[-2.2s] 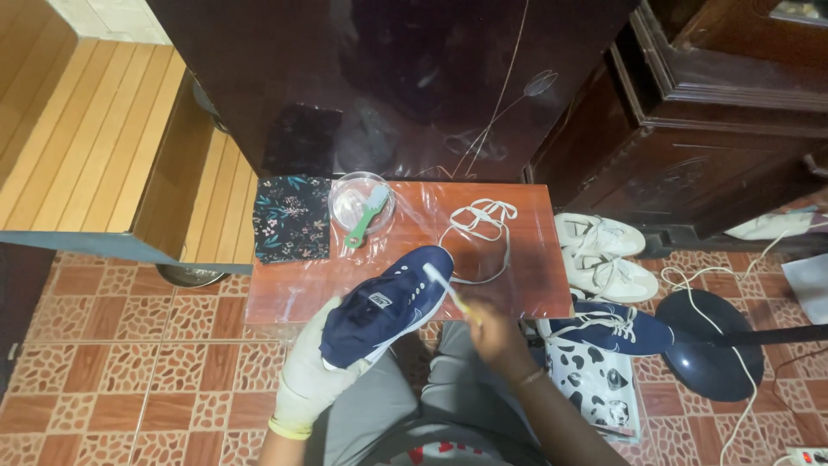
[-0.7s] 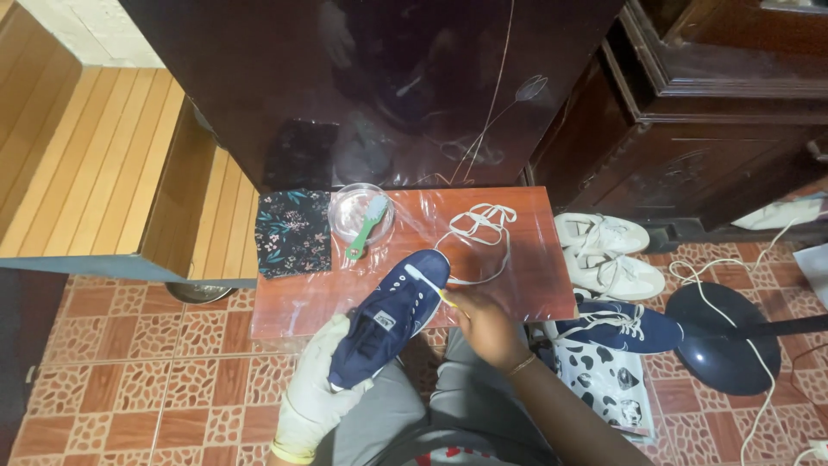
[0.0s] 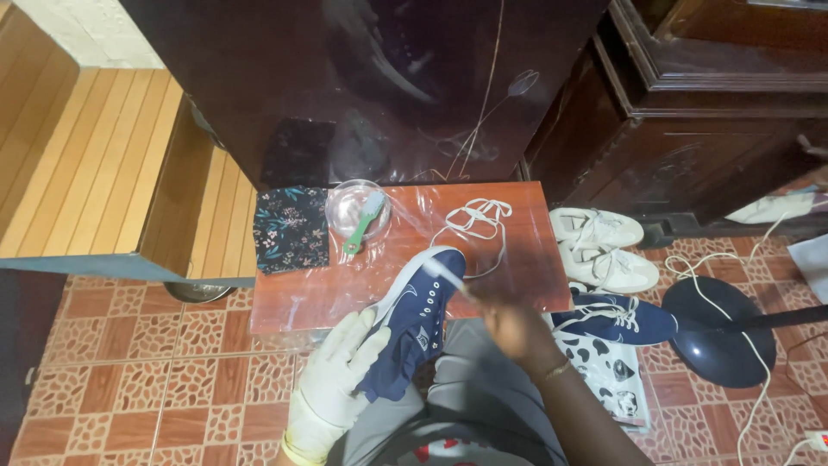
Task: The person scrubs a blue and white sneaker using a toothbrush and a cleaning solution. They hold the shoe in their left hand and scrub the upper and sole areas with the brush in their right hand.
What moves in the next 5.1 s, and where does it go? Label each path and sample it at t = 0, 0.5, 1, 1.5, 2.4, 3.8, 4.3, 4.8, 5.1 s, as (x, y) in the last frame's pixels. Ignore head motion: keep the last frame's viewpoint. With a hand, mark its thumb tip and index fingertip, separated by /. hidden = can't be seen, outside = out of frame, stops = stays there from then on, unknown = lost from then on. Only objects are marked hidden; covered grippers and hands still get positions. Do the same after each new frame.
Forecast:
navy blue unlaced sneaker with white sole: (411, 320) (414, 326) (417, 326) (417, 323) (400, 307) (414, 316) stops
yellow and white toothbrush: (459, 285) (454, 311) (471, 281) (462, 293) (438, 309) (467, 297) (447, 328) (473, 302) (437, 308)
left hand: (363, 385)/(387, 332) (364, 395)/(390, 341) (371, 393)/(399, 342) (367, 381)/(398, 338) (355, 357)/(371, 316) (373, 355)/(405, 333) (382, 345)/(414, 337) stops
right hand: (489, 309)/(468, 289) (487, 337)/(481, 337) (489, 301)/(468, 277) (485, 314)/(463, 292) (464, 334)/(454, 324) (491, 321)/(482, 303) (482, 352)/(459, 329) (492, 314)/(469, 295) (466, 336)/(450, 313)

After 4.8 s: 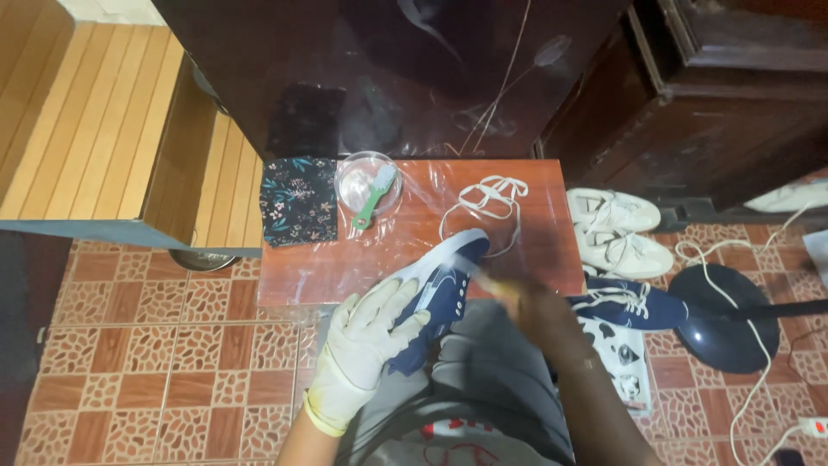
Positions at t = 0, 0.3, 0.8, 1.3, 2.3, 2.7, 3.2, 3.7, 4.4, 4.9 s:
navy blue unlaced sneaker with white sole: (432, 295) (431, 294) (432, 291) (433, 293) (435, 294) (434, 291) (436, 293) (428, 286) (397, 277) (402, 269)
yellow and white toothbrush: (485, 280) (448, 285) (463, 270) (497, 248) (451, 300) (445, 294) (497, 248) (495, 243) (413, 341) (413, 331)
left hand: (395, 319)/(429, 313) (395, 322)/(430, 316) (389, 324)/(427, 311) (394, 326)/(425, 312) (416, 323)/(433, 312) (389, 332)/(430, 311) (388, 327)/(432, 310) (383, 346)/(416, 307) (377, 327)/(400, 286) (371, 314)/(360, 295)
right hand: (504, 293)/(481, 272) (476, 314)/(461, 291) (492, 297)/(477, 277) (512, 275)/(508, 252) (481, 321)/(464, 300) (474, 316)/(457, 294) (515, 279)/(506, 252) (512, 272)/(505, 248) (444, 362)/(424, 342) (438, 350)/(426, 333)

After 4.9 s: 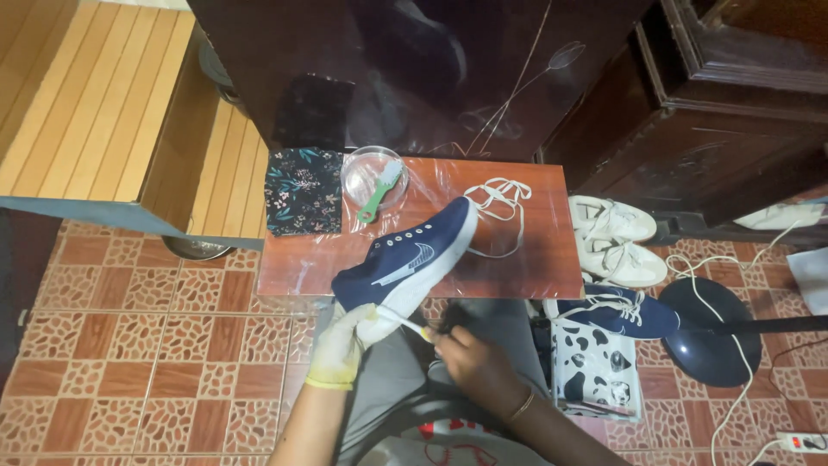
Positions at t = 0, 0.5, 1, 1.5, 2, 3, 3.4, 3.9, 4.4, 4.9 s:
navy blue unlaced sneaker with white sole: (406, 265) (407, 248) (400, 249) (395, 248) (413, 247) (410, 244) (409, 245) (412, 248) (425, 262) (429, 264)
yellow and white toothbrush: (414, 328) (415, 302) (383, 188) (393, 183) (427, 304) (463, 253) (454, 269) (450, 278) (452, 280) (465, 261)
left hand: (373, 309)/(362, 290) (375, 282)/(360, 270) (374, 281)/(357, 269) (370, 276)/(356, 266) (380, 275)/(362, 262) (382, 274)/(363, 265) (375, 277)/(364, 264) (381, 281)/(372, 267) (388, 267)/(382, 271) (394, 275)/(385, 275)
right hand: (438, 348)/(427, 330) (439, 327)/(437, 316) (406, 202)/(397, 193) (412, 195)/(404, 190) (459, 325)/(438, 306) (486, 287)/(482, 272) (486, 294)/(468, 276) (479, 303)/(464, 279) (476, 310)/(466, 290) (487, 294)/(485, 293)

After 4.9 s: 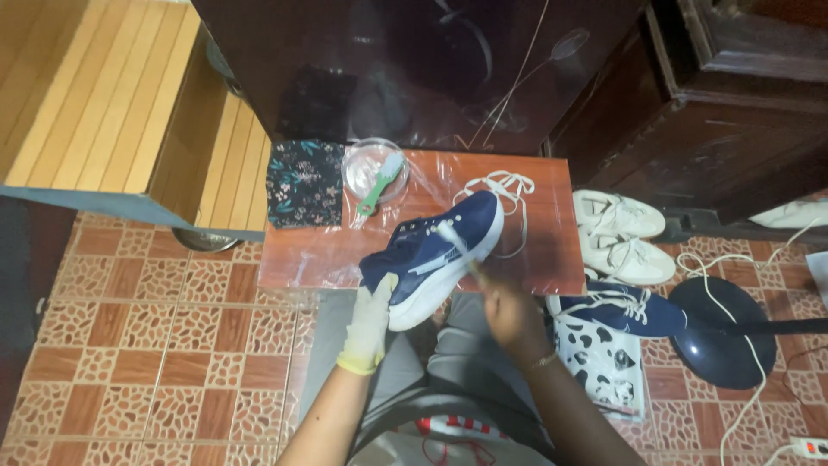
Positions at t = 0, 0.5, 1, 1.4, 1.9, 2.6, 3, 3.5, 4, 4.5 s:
yellow and white toothbrush: (467, 255) (447, 273) (454, 275) (438, 295) (486, 260) (455, 285) (463, 279) (448, 288) (421, 292) (414, 293)
left hand: (396, 267)/(387, 268) (387, 267)/(379, 269) (394, 267)/(389, 266) (387, 266)/(387, 259) (386, 263)/(380, 265) (382, 265)/(377, 266) (387, 266)/(380, 265) (388, 268)/(382, 272) (422, 291)/(394, 263) (388, 288)/(387, 265)
right hand: (489, 289)/(487, 288) (461, 303)/(453, 284) (471, 303)/(471, 292) (474, 324)/(457, 298) (496, 287)/(498, 276) (486, 307)/(483, 302) (493, 298)/(488, 287) (476, 306)/(463, 295) (447, 315)/(440, 306) (447, 316)/(430, 296)

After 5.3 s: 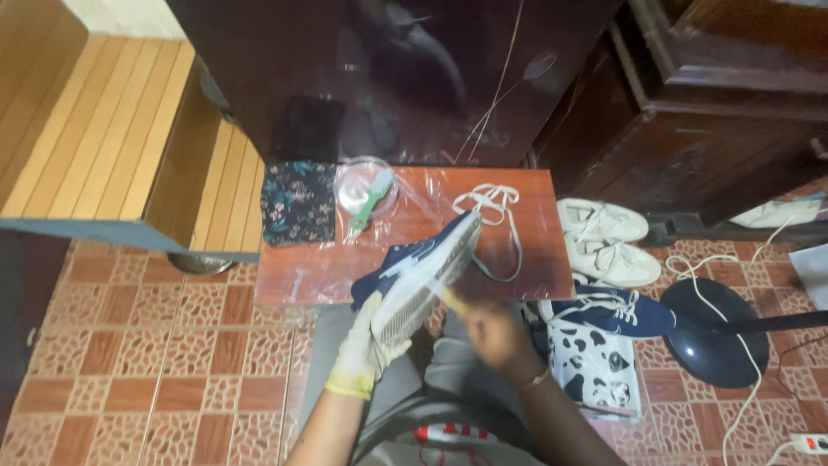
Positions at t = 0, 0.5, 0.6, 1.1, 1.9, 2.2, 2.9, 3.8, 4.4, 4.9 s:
navy blue unlaced sneaker with white sole: (417, 276) (418, 274) (416, 272) (408, 261) stops
yellow and white toothbrush: (440, 290) (465, 266) (486, 251) (491, 260) (407, 305) (395, 314) (491, 261) (506, 244) (473, 274) (458, 277)
left hand: (374, 292)/(393, 302) (381, 298)/(387, 295) (386, 298)/(383, 294) (369, 279)/(351, 264) (370, 277)/(354, 266) (368, 278)/(353, 268) (369, 276)/(355, 267) (371, 273)/(354, 262) (372, 270)/(356, 259) (367, 278)/(348, 266)
right hand: (468, 317)/(463, 311) (490, 289)/(470, 271) (504, 280)/(498, 260) (502, 286)/(502, 271) (432, 327)/(421, 313) (420, 333)/(408, 321) (507, 289)/(503, 273) (518, 273)/(516, 254) (491, 296)/(489, 286) (481, 305)/(475, 290)

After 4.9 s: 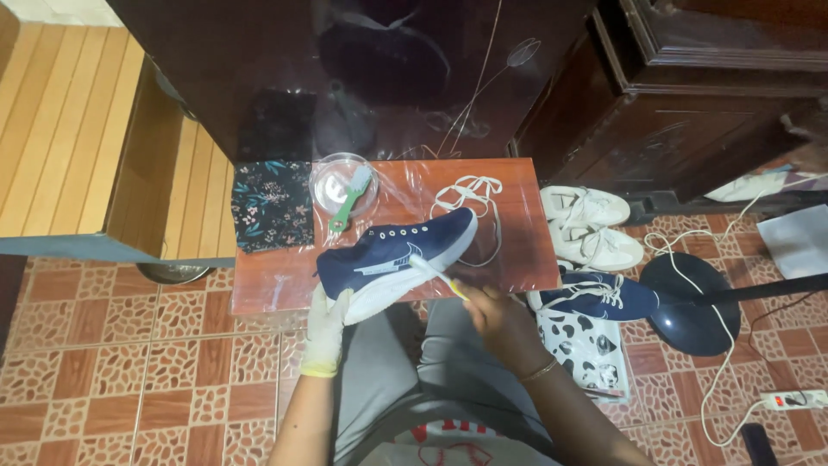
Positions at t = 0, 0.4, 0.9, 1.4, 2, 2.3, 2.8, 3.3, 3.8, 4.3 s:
navy blue unlaced sneaker with white sole: (393, 263) (398, 267) (403, 273) (413, 285) (417, 287) (425, 289) (408, 275) (407, 278) (416, 270) (415, 269)
yellow and white toothbrush: (444, 277) (460, 271) (493, 250) (496, 257) (498, 260) (465, 277) (446, 268) (459, 251) (454, 269) (465, 257)
left hand: (350, 283)/(329, 270) (356, 296)/(332, 275) (363, 303)/(337, 279) (384, 325)/(350, 282) (381, 334)/(360, 284) (397, 338)/(374, 297) (362, 327)/(371, 299) (358, 330)/(371, 299) (367, 310)/(384, 290) (374, 303)/(382, 284)
right hand: (468, 305)/(461, 290) (482, 295)/(479, 277) (512, 279)/(518, 270) (511, 277)/(518, 279) (510, 283)/(520, 282) (485, 300)/(473, 280) (473, 293)/(459, 270) (474, 274)/(473, 266) (474, 293)/(465, 273) (483, 281)/(481, 264)

